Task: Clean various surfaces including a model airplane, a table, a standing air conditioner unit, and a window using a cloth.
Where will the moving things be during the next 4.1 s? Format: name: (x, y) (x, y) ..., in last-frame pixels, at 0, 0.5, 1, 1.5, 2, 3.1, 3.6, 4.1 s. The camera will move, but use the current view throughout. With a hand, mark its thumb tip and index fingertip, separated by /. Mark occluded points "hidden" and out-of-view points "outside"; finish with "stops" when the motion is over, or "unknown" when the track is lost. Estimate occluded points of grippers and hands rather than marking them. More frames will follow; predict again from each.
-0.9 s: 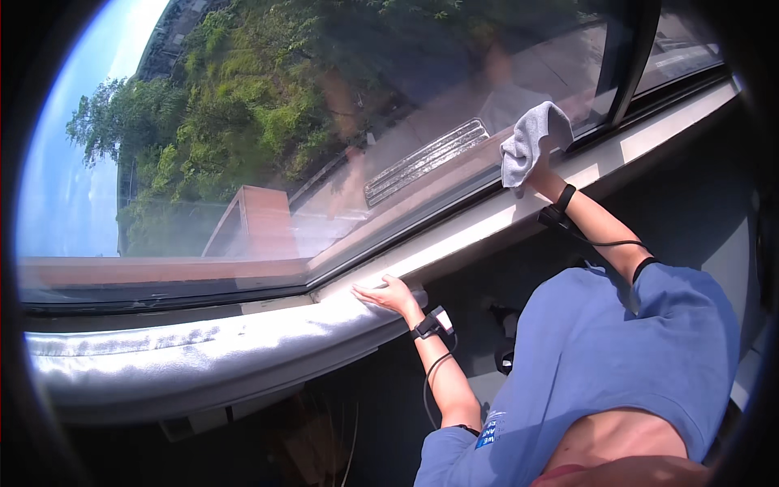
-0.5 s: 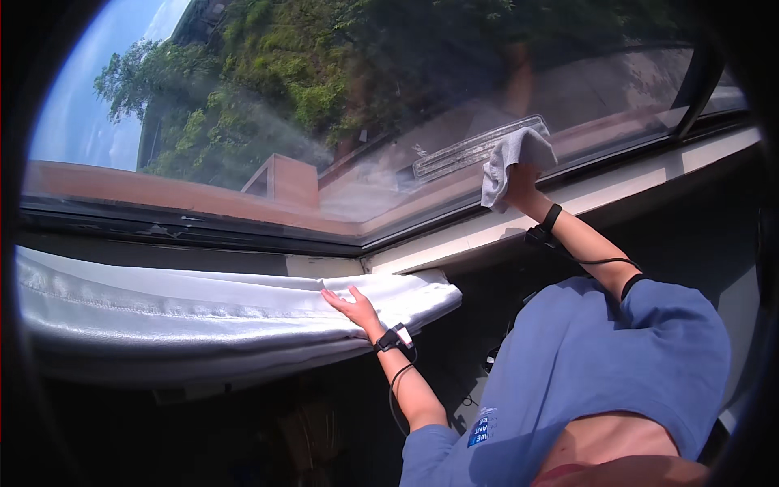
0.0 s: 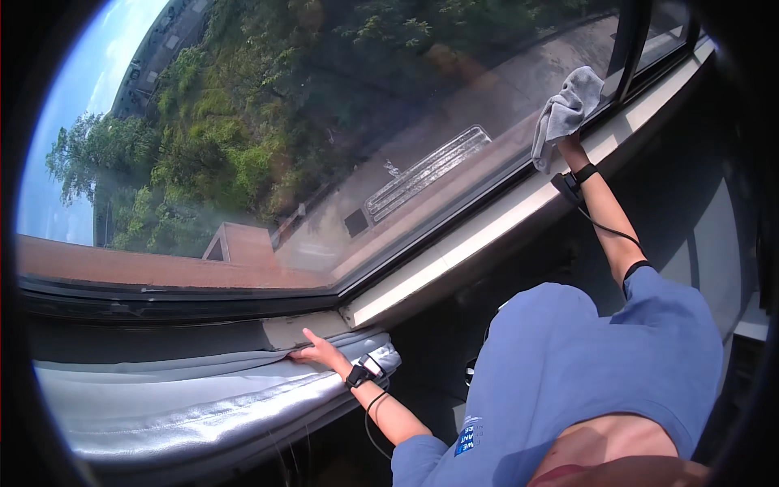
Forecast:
gray cleaning cloth: (566, 112) (383, 217) (540, 78) (516, 89) (199, 194) (394, 152) (145, 264) (299, 290)
silver-gray curtain: (213, 408) (219, 422) (248, 409) (213, 421) (211, 420) (187, 412) (190, 410) (180, 398)
left hand: (305, 332)/(287, 353) (291, 340)/(294, 347) (287, 346)/(289, 350) (291, 342)/(292, 348) stops
right hand: (537, 118)/(554, 95) (383, 231)/(377, 213) (536, 70)/(553, 50) (482, 96)/(494, 69) (188, 220)/(163, 213) (387, 182)/(374, 168) (153, 271)/(128, 266) (312, 291)/(295, 285)

